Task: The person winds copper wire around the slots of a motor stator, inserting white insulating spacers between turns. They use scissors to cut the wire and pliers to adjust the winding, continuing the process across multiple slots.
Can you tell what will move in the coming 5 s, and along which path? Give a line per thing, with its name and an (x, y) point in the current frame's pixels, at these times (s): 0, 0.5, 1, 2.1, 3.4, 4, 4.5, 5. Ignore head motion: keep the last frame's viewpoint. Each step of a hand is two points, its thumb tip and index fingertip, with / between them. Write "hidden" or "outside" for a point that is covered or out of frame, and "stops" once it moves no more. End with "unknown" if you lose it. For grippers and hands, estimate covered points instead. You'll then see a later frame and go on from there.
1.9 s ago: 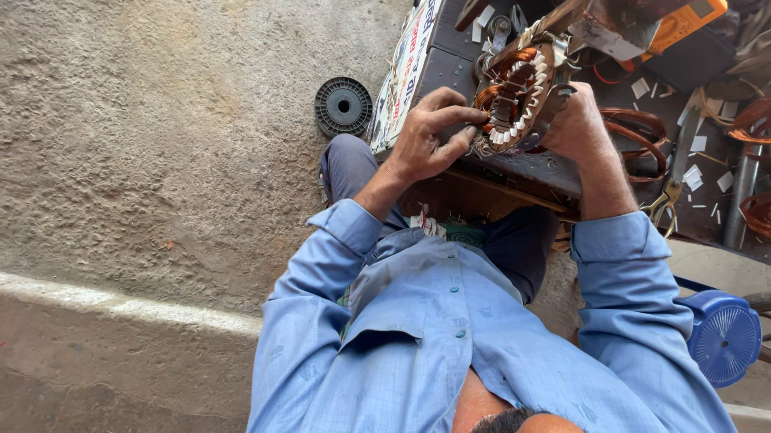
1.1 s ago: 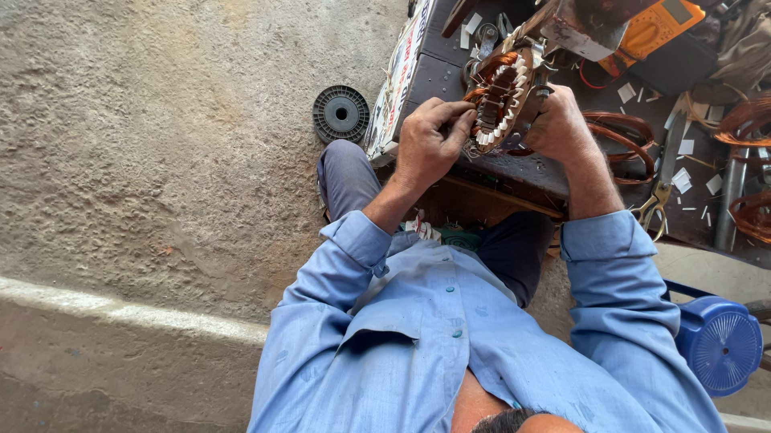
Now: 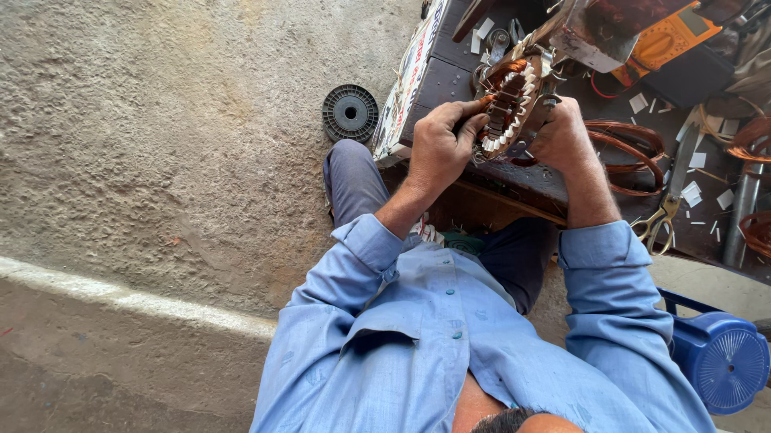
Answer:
left hand: (485, 116)/(483, 103) (480, 117)/(478, 104) (489, 116)/(492, 100) (486, 121)/(490, 103) (484, 139)/(486, 131) stops
right hand: (504, 127)/(511, 114) (503, 128)/(507, 116) (506, 127)/(509, 115) (504, 129)/(507, 111) (520, 119)/(524, 108) (517, 123)/(524, 105) (511, 128)/(524, 106) (534, 102)/(532, 88)

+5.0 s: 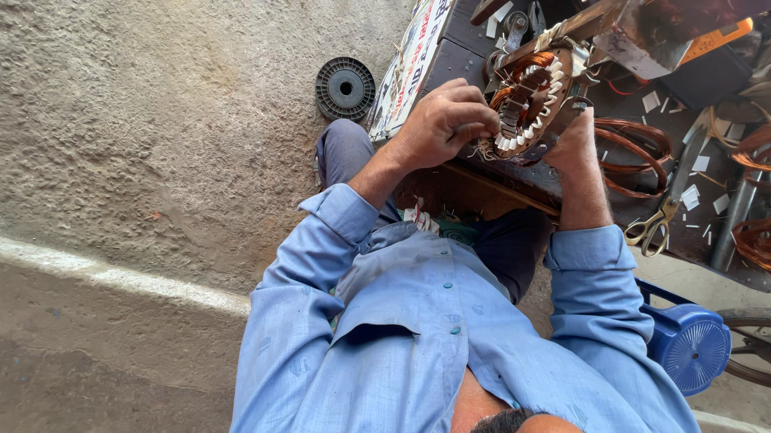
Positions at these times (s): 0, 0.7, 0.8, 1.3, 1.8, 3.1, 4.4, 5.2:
small copper wire coil: (501, 102) (499, 106) (500, 106) (503, 102) (504, 93) (490, 120) (475, 109) (487, 134)
left hand: (492, 132)/(496, 129) (486, 132)/(494, 129) (485, 132)/(493, 130) (485, 129)/(493, 128) (489, 120)/(493, 103) (449, 115)/(463, 88) (411, 119)/(432, 111) (412, 120)/(449, 95)
right hand: (543, 95)/(541, 80) (569, 81)/(538, 76) (568, 79)/(539, 72) (566, 75)/(538, 72) (511, 123)/(520, 99) (497, 116)/(508, 105) (462, 143)/(471, 138) (505, 157)/(496, 148)

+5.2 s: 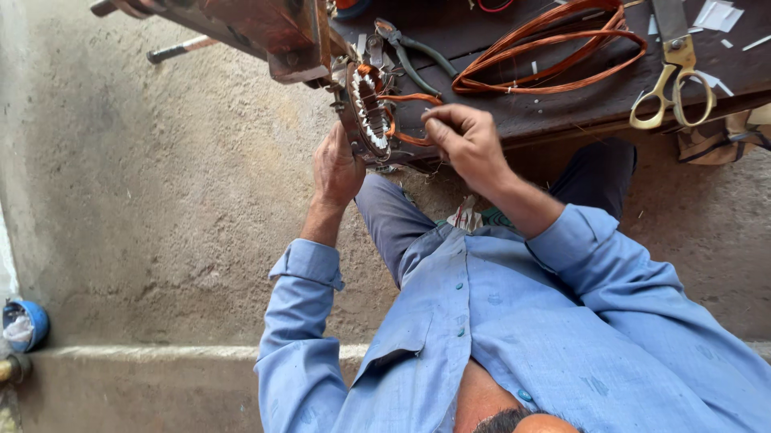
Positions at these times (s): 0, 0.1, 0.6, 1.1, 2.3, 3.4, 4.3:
small copper wire coil: (410, 118) (409, 117) (413, 103) (409, 95) (403, 105) (384, 99) (378, 112)
left hand: (352, 149)/(357, 115) (353, 147)/(367, 105) (337, 131)/(367, 105) (347, 121)/(368, 105) (364, 124)/(382, 101) (378, 89)/(381, 94) (371, 120)/(374, 122)
right hand: (430, 125)/(423, 122) (432, 128)/(418, 128) (430, 104)/(418, 85) (430, 71)/(414, 79) (401, 112)/(395, 124) (379, 131)/(377, 115) (396, 135)/(388, 130)

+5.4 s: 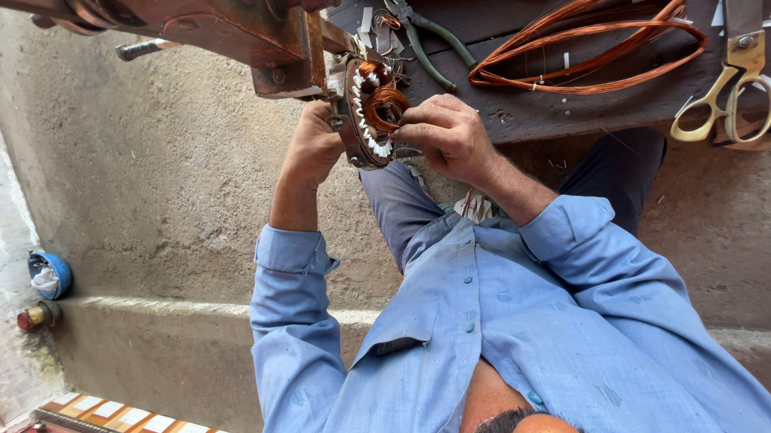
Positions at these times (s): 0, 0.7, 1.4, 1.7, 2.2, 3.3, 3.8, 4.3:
left hand: (374, 131)/(372, 118) (344, 120)/(340, 106) (381, 131)/(381, 120) (374, 133)/(369, 134) (366, 139)/(368, 130) (367, 133)/(368, 131) (380, 132)/(374, 119) (358, 143)/(357, 139)

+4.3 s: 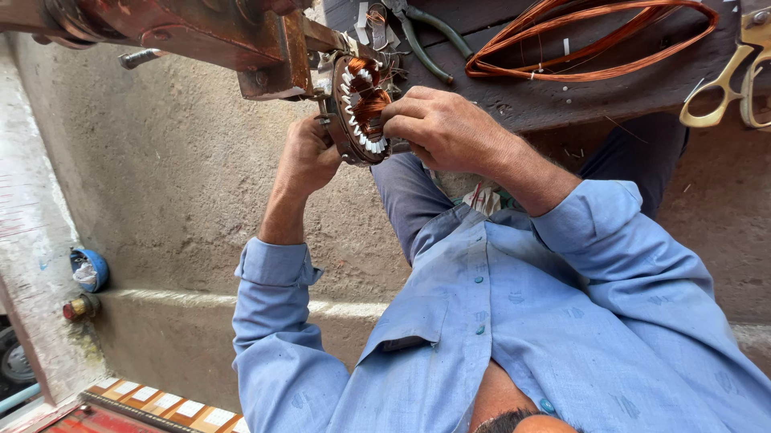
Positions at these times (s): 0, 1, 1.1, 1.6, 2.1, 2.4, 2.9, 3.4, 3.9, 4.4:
left hand: (357, 138)/(357, 135) (366, 124)/(367, 124) (368, 129)/(370, 123) (367, 143)/(359, 132) (356, 135)/(352, 124) (360, 139)/(359, 134) (365, 131)/(363, 132) (376, 128)/(375, 108) (376, 130)/(372, 113) (369, 130)/(372, 122)

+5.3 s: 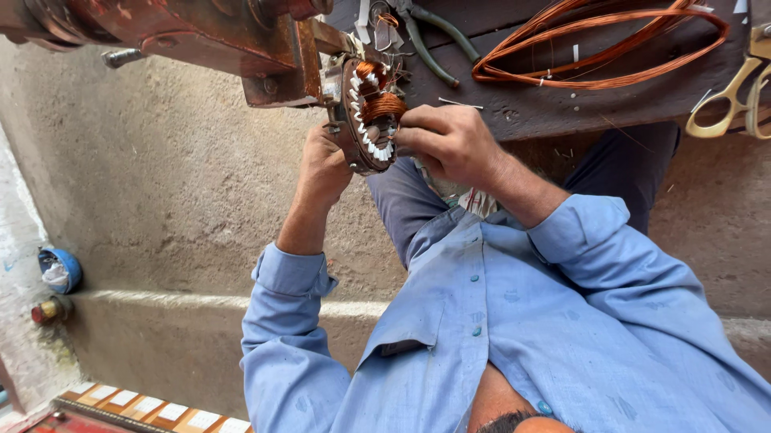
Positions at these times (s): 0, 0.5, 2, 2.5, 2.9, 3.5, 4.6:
left hand: (374, 133)/(376, 131) (364, 138)/(368, 134) (349, 141)/(350, 136) (362, 145)/(359, 138) (365, 143)/(366, 137) (362, 141)/(367, 133) (333, 160)/(337, 162)
right hand: (407, 148)/(398, 135) (415, 148)/(394, 137) (400, 149)/(383, 133) (404, 147)/(393, 134) (408, 149)/(394, 135) (407, 153)/(391, 141) (725, 51)/(737, 39)

